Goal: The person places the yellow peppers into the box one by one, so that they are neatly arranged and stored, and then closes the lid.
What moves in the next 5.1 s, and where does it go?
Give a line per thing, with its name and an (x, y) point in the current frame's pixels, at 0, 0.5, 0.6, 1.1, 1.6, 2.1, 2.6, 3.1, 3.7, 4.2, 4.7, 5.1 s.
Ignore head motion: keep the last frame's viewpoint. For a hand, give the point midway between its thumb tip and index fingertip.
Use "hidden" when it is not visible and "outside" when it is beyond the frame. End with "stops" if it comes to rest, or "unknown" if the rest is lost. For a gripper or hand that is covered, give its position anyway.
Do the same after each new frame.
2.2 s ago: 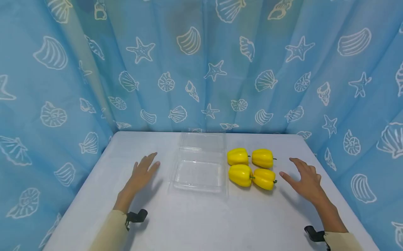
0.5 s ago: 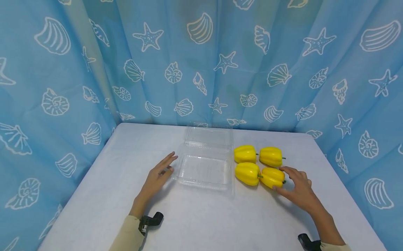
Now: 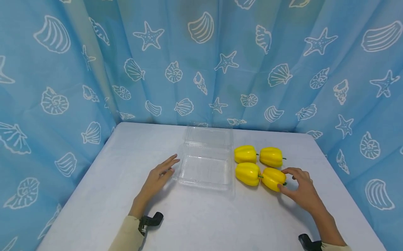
yellow bell pepper: (274, 179) (273, 178) (273, 178) (278, 179) (284, 175) (278, 170) (264, 163) (247, 159) (228, 157) (219, 154) (212, 155) (207, 155)
right hand: (278, 176) (276, 177) (275, 177) (280, 178) (285, 174) (281, 169) (267, 162) (250, 158) (232, 156) (223, 153) (216, 153) (212, 154)

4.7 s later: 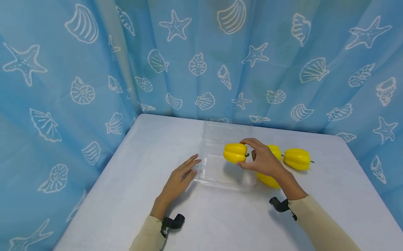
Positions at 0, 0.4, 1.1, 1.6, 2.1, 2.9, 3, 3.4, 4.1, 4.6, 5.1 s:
yellow bell pepper: (235, 153) (229, 153) (219, 153) (215, 156) stops
right hand: (240, 152) (234, 152) (224, 152) (219, 155) (216, 153) (219, 153) (221, 153) (233, 155) (259, 161) (269, 161) (275, 163)

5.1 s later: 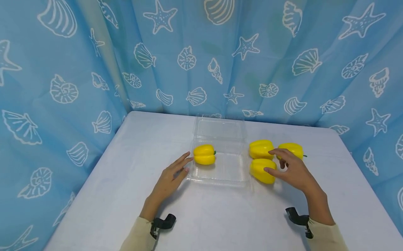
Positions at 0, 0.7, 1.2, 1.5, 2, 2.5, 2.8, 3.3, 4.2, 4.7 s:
yellow bell pepper: (263, 171) (263, 171) (264, 171) (266, 171) (272, 168) (270, 165) (271, 163) (266, 161) (258, 156) (252, 155)
right hand: (267, 159) (266, 163) (266, 165) (267, 166) (274, 162) (274, 159) (273, 157) (269, 156) (260, 151) (255, 150)

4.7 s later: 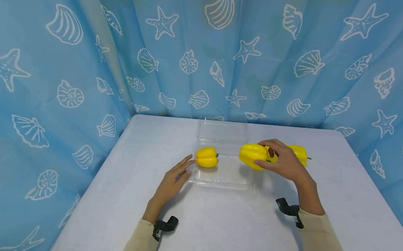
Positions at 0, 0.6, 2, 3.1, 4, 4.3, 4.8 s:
yellow bell pepper: (253, 157) (246, 155) (235, 152) (233, 156) (233, 157) stops
right hand: (257, 152) (250, 151) (239, 149) (235, 152) (236, 153) (236, 154) (241, 150)

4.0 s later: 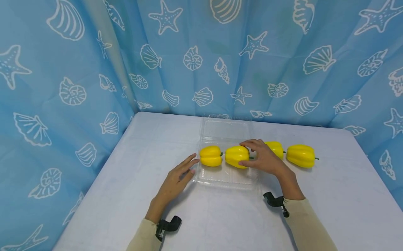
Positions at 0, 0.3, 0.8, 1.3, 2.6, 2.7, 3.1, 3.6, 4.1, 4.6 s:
right hand: (240, 153) (241, 153) (246, 150) (264, 143) (274, 148) (274, 148) (275, 147) (278, 147) stops

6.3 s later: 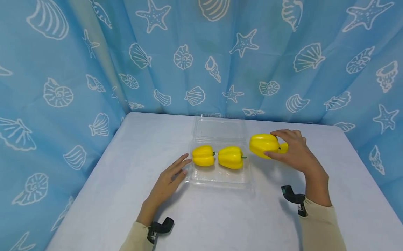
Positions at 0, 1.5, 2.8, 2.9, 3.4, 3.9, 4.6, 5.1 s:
yellow bell pepper: (264, 146) (250, 149) (232, 155) (232, 155) (226, 158) (222, 159) (215, 162) (210, 164)
right hand: (268, 143) (254, 146) (238, 153) (237, 153) (232, 155) (227, 157) (221, 160) (216, 161)

